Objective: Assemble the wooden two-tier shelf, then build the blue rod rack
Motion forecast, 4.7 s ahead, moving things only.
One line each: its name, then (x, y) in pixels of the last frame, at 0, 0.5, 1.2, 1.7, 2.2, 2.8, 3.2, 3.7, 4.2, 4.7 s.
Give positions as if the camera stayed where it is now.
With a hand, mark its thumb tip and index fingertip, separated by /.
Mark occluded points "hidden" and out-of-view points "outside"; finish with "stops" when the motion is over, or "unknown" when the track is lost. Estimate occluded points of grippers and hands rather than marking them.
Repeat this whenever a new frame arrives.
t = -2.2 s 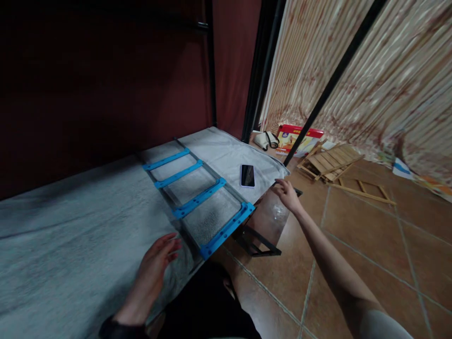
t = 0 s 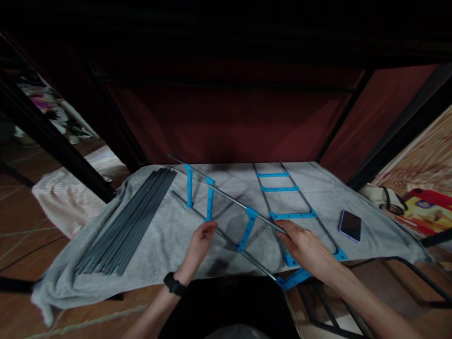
left hand: (214, 229)/(215, 225) (209, 194)/(216, 184) (212, 194)/(212, 189) (212, 193)/(213, 188) (213, 192)/(214, 187) (213, 190)/(215, 188) (207, 186)/(206, 189) (212, 176)/(199, 187) stops
right hand: (280, 234)/(271, 226) (262, 230)/(256, 212) (210, 191)/(211, 187) (208, 191)/(211, 198) (208, 190)/(212, 199) (203, 191)/(211, 200) (258, 199)/(256, 205) (307, 242)/(299, 248) stops

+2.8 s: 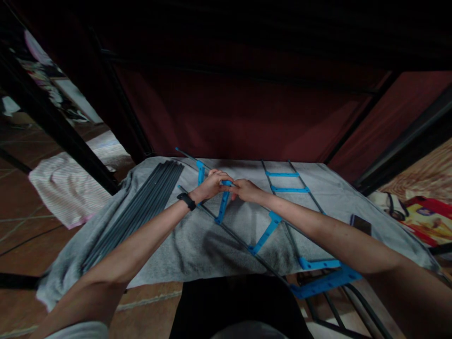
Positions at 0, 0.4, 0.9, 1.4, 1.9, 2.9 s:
ladder-shaped rack side frame with blue crossbars: (242, 218) (243, 218) (249, 218) (250, 214) (250, 215) (247, 229)
left hand: (232, 188)/(233, 186) (228, 184)/(225, 187) (233, 174)/(218, 185) (232, 173)/(221, 186) (232, 174)/(220, 185) (237, 179)/(225, 188)
right hand: (223, 189)/(231, 198) (291, 202)/(284, 208) (342, 250)/(330, 256) (339, 249)/(332, 256) (337, 251)/(330, 255) (331, 260)/(316, 272)

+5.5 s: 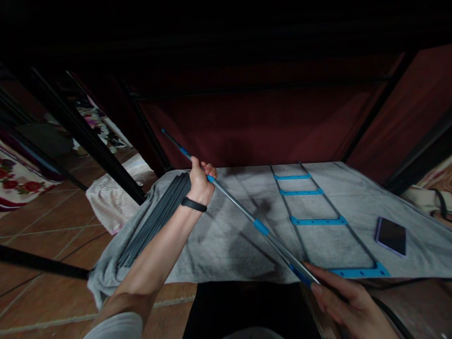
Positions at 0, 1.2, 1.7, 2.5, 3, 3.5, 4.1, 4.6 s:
ladder-shaped rack side frame with blue crossbars: (237, 207) (234, 205) (236, 198) (234, 205) (229, 201) (242, 200) (248, 196) (248, 197)
left hand: (191, 155)/(203, 166) (189, 156)/(200, 164) (211, 151)/(217, 155) (218, 230)/(220, 229) (266, 185)/(259, 189) (272, 188)/(260, 196) (276, 187)/(263, 196) (277, 187)/(263, 197)
right hand: (311, 284)/(301, 268) (330, 245)/(321, 254) (331, 212)/(322, 219) (305, 227)/(306, 233) (317, 200)/(313, 205) (314, 206)/(309, 212) (310, 212)/(307, 221) (298, 221)/(301, 225)

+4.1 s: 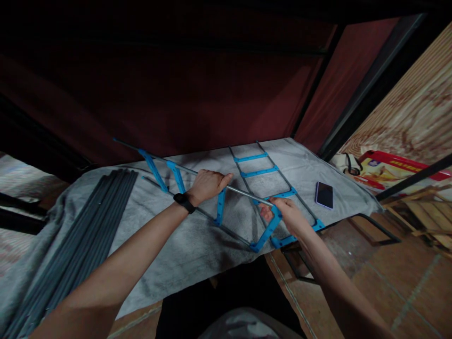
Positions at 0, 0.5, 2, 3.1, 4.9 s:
ladder-shaped rack side frame with blue crossbars: (200, 194) (201, 194) (201, 191) (201, 201) (186, 207)
left hand: (232, 176)/(221, 187) (233, 176)/(220, 189) (222, 175)/(214, 188) (181, 170)/(197, 179) (115, 269)/(122, 258)
right hand: (267, 199)/(265, 208) (257, 209)/(261, 211) (283, 211)/(265, 227) (259, 233)/(251, 263) (213, 160)/(209, 168)

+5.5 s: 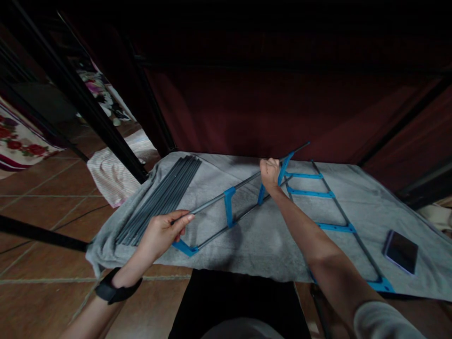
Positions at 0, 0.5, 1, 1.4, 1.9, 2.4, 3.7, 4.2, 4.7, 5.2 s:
ladder-shaped rack side frame with blue crossbars: (247, 198) (248, 198) (233, 177) (246, 193) (258, 203) (254, 204) (239, 203) stops
left hand: (195, 216)/(192, 219) (194, 211)/(190, 218) (189, 219)/(183, 216) (241, 251)/(236, 238) (221, 235)/(217, 230) (224, 233)/(226, 236) (217, 221)/(217, 228) unknown
right hand: (263, 161)/(260, 173) (261, 159)/(257, 170) (264, 170)/(261, 168) (260, 189)/(263, 189) (275, 198)/(279, 197) (282, 203)/(281, 198) (264, 215)/(261, 207) (264, 219)/(260, 210) (258, 218)/(255, 213) (258, 219)/(254, 212)

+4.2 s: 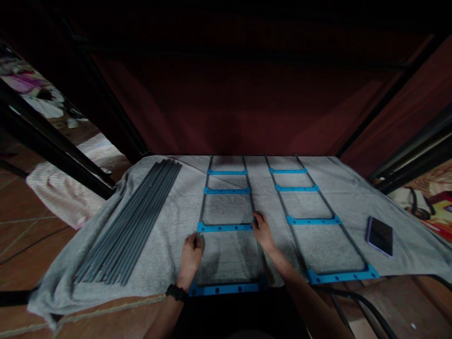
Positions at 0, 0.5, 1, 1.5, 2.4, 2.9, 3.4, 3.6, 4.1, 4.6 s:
ladder-shaped rack side frame with blue crossbars: (226, 209) (225, 210) (225, 210) (225, 210) (226, 209) (224, 208) (199, 213) (196, 218) (190, 224) (190, 224)
gray metal rod: hidden hidden hidden (164, 209) (256, 216) (285, 209) (311, 196) (317, 189) (330, 175) (311, 153)
right hand: (255, 223)/(251, 214) (249, 223)/(245, 217) (249, 223)/(245, 217) (249, 224)/(245, 217) (254, 212)/(253, 212) (280, 209)/(280, 209) (292, 202)/(292, 201) (283, 200)/(283, 199) (272, 187)/(271, 186) (256, 171)/(257, 171)

